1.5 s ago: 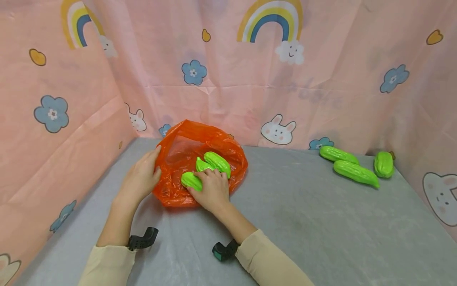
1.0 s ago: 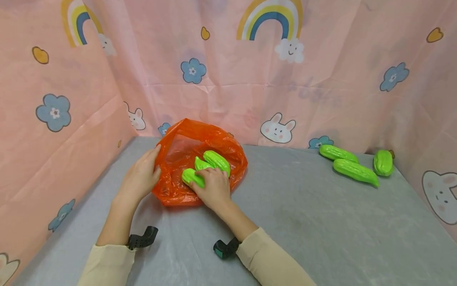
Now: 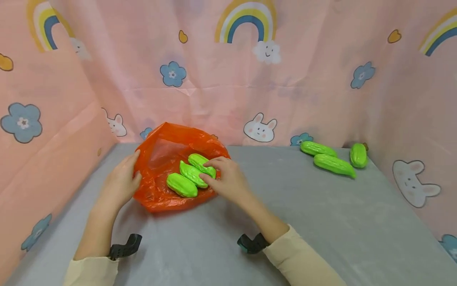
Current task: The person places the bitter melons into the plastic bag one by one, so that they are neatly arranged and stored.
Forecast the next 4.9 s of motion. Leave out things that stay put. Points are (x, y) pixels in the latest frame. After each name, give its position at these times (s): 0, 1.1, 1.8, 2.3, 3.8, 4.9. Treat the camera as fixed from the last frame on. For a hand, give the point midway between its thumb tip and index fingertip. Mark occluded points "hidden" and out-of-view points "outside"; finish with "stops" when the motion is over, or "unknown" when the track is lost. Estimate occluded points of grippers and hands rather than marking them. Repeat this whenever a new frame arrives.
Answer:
green bitter melon: (334, 165) (334, 165) (334, 165) (334, 165) (328, 161) (323, 162)
right hand: (209, 171) (302, 150) (322, 144) (331, 146) (331, 159) (325, 162)

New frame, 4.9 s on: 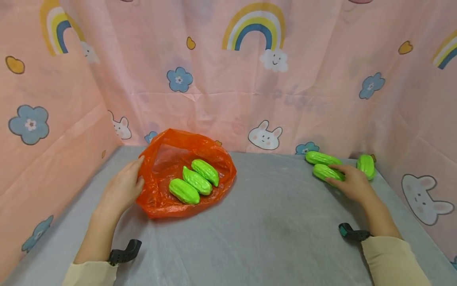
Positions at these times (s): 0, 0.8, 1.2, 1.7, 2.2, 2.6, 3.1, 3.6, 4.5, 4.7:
green bitter melon: (331, 175) (317, 164) (292, 155) (254, 150) (227, 149) (212, 147) (210, 150) (206, 156) (201, 164) (200, 165)
right hand: (332, 172) (320, 160) (294, 152) (258, 147) (231, 145) (216, 142) (215, 147) (210, 153) (205, 161) (205, 161)

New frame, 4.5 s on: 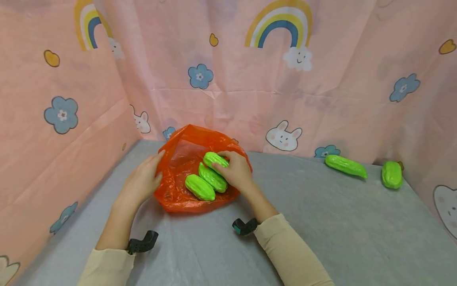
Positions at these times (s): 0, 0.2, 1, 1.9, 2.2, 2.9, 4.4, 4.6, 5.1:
right hand: (221, 159) (221, 159) (221, 161) (244, 149) (264, 144) (313, 141) (342, 154) (342, 155) (343, 158)

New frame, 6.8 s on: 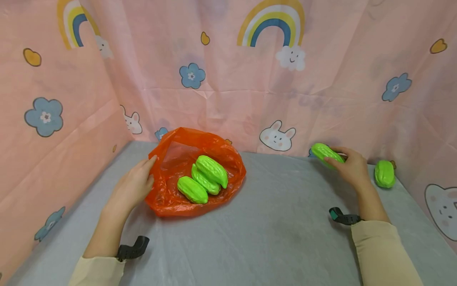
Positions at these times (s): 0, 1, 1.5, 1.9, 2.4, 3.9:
green bitter melon: (329, 156) (316, 142) (306, 143) (282, 147) (259, 145) (210, 162)
right hand: (332, 152) (319, 139) (308, 141) (287, 144) (263, 145) (214, 160)

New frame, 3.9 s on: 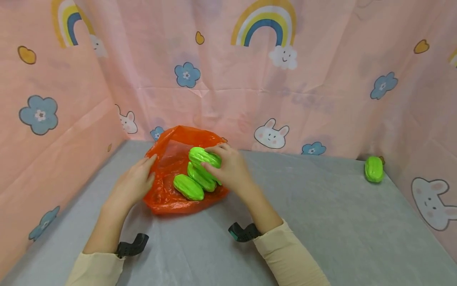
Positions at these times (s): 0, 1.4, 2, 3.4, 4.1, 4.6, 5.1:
green bitter melon: (206, 159) (195, 173) (193, 173) (198, 177) stops
right hand: (210, 158) (198, 171) (197, 172) (219, 158) (296, 152) (329, 152) (345, 153)

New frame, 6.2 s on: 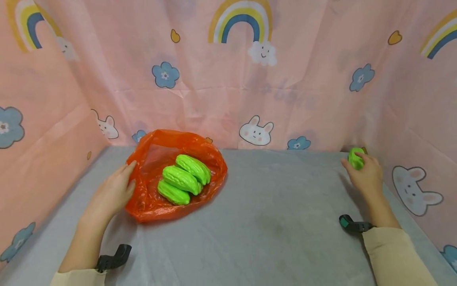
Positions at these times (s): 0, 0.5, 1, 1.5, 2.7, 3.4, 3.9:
green bitter melon: (356, 158) (357, 159) (358, 158) (355, 158) (285, 166) (278, 174) (277, 175)
right hand: (354, 154) (360, 159) (362, 162) (363, 159) (300, 166) (290, 173) (283, 171)

